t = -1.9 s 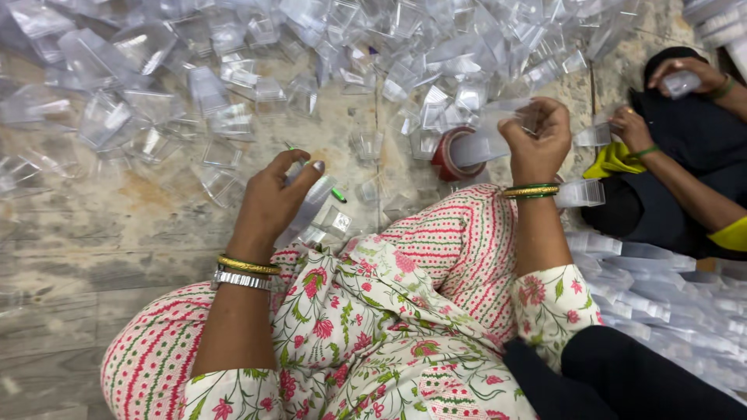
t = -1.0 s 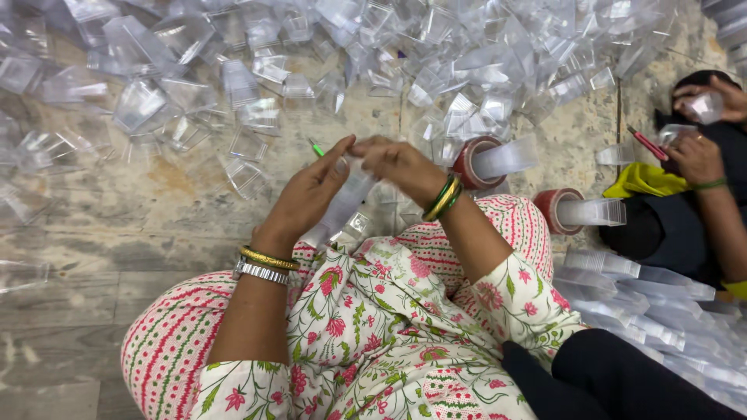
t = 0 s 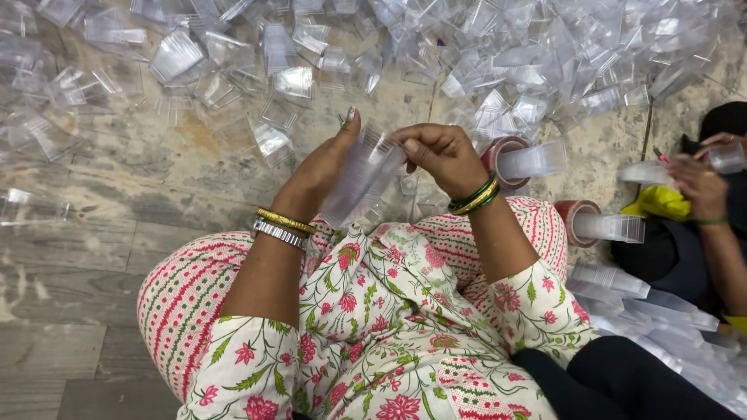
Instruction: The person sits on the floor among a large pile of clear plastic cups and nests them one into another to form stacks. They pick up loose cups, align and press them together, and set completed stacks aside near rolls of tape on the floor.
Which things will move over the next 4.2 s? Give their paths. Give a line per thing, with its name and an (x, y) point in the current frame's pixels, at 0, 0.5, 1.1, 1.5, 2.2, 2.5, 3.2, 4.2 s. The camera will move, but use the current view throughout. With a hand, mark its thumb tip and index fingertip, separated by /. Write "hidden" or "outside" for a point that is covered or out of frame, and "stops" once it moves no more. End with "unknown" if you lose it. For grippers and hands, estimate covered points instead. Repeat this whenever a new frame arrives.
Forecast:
stack of clear plastic cups: (363, 178) (376, 184) (385, 150) (396, 122) (382, 112) (385, 116) (369, 122) (411, 152)
clear plastic cup: hidden hidden hidden hidden hidden hidden (471, 107) (614, 125)
left hand: (354, 114)/(371, 135) (366, 128)/(384, 140) (386, 164)/(363, 107) (400, 152)/(360, 91) (391, 129)/(342, 70) (393, 133)/(344, 68) (372, 113)/(350, 77) (431, 148)/(417, 98)
right hand: (408, 144)/(394, 140) (409, 162)/(396, 129) (394, 188)/(413, 109) (414, 160)/(408, 120) (418, 146)/(403, 116) (410, 134)/(396, 119) (469, 95)/(478, 71) (601, 132)/(645, 121)

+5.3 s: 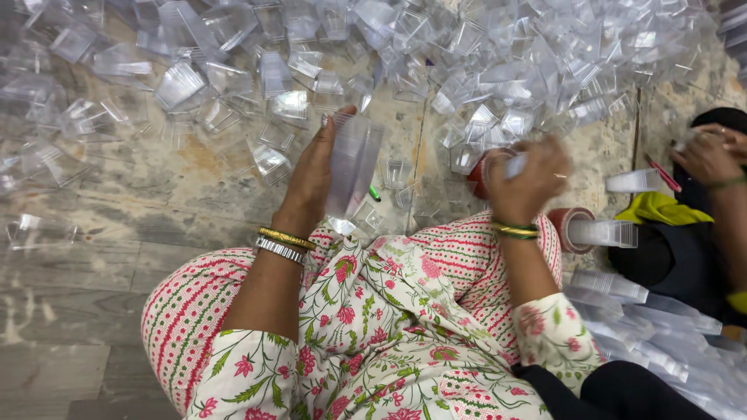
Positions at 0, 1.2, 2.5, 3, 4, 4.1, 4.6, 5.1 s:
stack of clear plastic cups: (353, 169) (372, 177) (570, 201) (570, 201) (570, 201) (570, 201) (570, 201) hidden
left hand: (327, 119)/(354, 109) (367, 142)/(368, 123) (323, 113)/(319, 110) (314, 128)/(306, 125) (345, 206)/(336, 186) (315, 183)/(307, 167) outside outside
right hand: (497, 153)/(518, 147) (364, 183)/(399, 126) (591, 131)/(589, 121) (346, 258)/(335, 232) (349, 286)/(351, 273) (355, 288)/(360, 276) (310, 227)/(302, 182) (287, 233)/(288, 176)

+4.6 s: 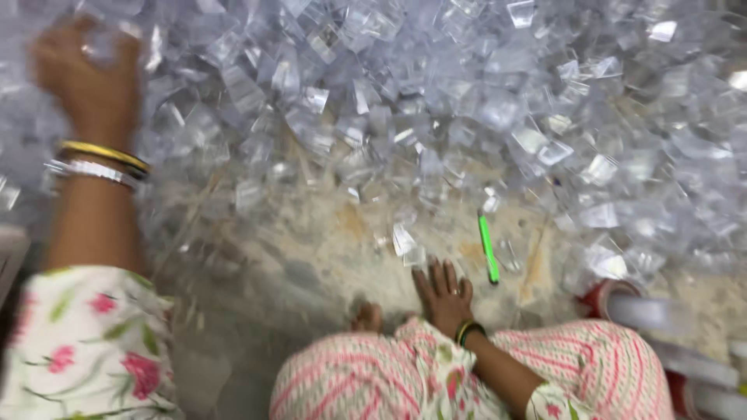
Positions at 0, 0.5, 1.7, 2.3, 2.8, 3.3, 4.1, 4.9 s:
stack of clear plastic cups: hidden hidden hidden hidden hidden hidden (501, 307) (473, 290)
left hand: (141, 33)/outside (312, 27)/outside outside (422, 113)/(389, 78) (487, 296)/(457, 252) (426, 233)/(413, 220) (506, 323)/(510, 280) (492, 304)/(486, 271)
right hand: (413, 311)/(417, 268) (395, 313)/(411, 262) (398, 315)/(414, 262) (397, 316)/(410, 278) (426, 297)/(426, 278) (499, 270)/(504, 248) (519, 329)/(515, 306) (550, 270)/(543, 264)

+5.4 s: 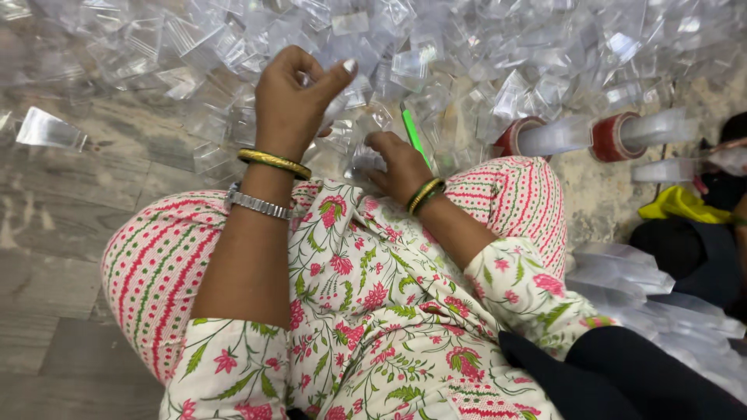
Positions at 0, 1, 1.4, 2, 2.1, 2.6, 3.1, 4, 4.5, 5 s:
stack of clear plastic cups: (323, 103) (363, 154) (331, 132) (349, 141) (349, 141) (355, 150) (341, 113) (377, 147) (371, 142) (362, 134)
left hand: (349, 70)/(319, 84) (378, 141)/(371, 117) (345, 82)/(331, 103) (373, 123)/(352, 118) (371, 122)/(349, 119) (376, 139)/(355, 113) (351, 78)/(335, 87) (394, 141)/(402, 96) (386, 133)/(392, 105) (380, 127)/(379, 99)
right hand: (375, 163)/(374, 139) (375, 149)/(375, 139) (420, 73)/(428, 63) (403, 132)/(396, 121) (397, 153)/(392, 141) (392, 123)/(383, 124) (389, 123)/(384, 98) (412, 129)/(406, 121) (415, 121)/(406, 124) (435, 105)/(430, 106)

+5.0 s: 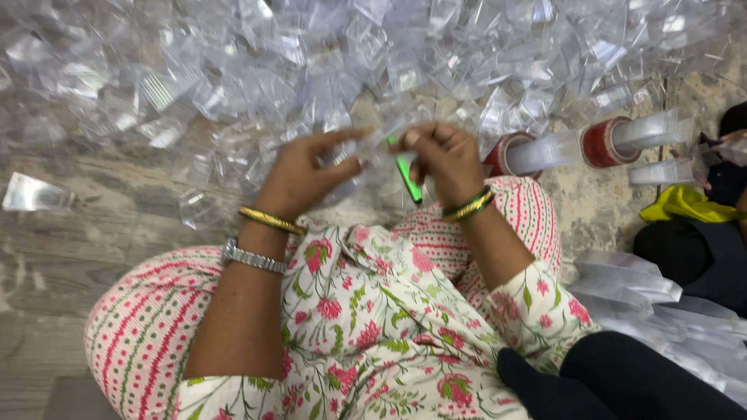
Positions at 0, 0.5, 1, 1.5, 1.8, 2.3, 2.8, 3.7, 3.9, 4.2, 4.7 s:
stack of clear plastic cups: (342, 173) (320, 128) (315, 130) (308, 127) (317, 136) (342, 184) (314, 148) (357, 175) (348, 180) (344, 172) (353, 184)
left hand: (360, 166)/(357, 136) (318, 106)/(299, 83) (310, 92)/(290, 88) (310, 90)/(287, 86) (323, 105)/(301, 101) (355, 172)/(343, 132) (326, 131)/(302, 103) (368, 187)/(365, 135) (364, 173)/(362, 133) (336, 125)/(353, 123) (335, 123)/(349, 128)
right hand: (416, 137)/(410, 138) (379, 147)/(375, 138) (366, 179)/(364, 176) (326, 169)/(329, 161) (375, 153)/(373, 143) (377, 153)/(362, 154) (425, 120)/(426, 107) (390, 152)/(382, 147) (394, 174)/(393, 175) (398, 193)/(389, 175) (374, 162)/(383, 105)

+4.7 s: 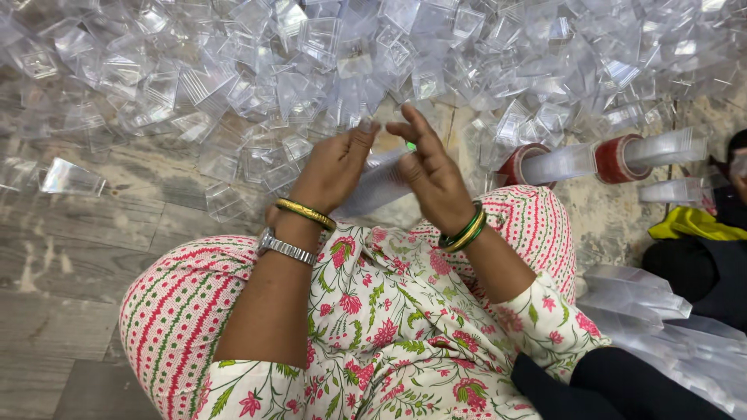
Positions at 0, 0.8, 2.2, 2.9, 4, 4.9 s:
stack of clear plastic cups: (376, 184) (375, 159) (555, 124) hidden hidden hidden
left hand: (364, 124)/(373, 131) (342, 106)/(366, 131) (319, 85)/(362, 105) (336, 95)/(350, 109) (327, 92)/(334, 98) (313, 96)/(304, 91)
right hand: (399, 164)/(410, 109) (402, 167)/(415, 112) (551, 144)/(604, 84) (571, 314)/(572, 299) (554, 313)/(562, 306) (355, 139)/(343, 115)

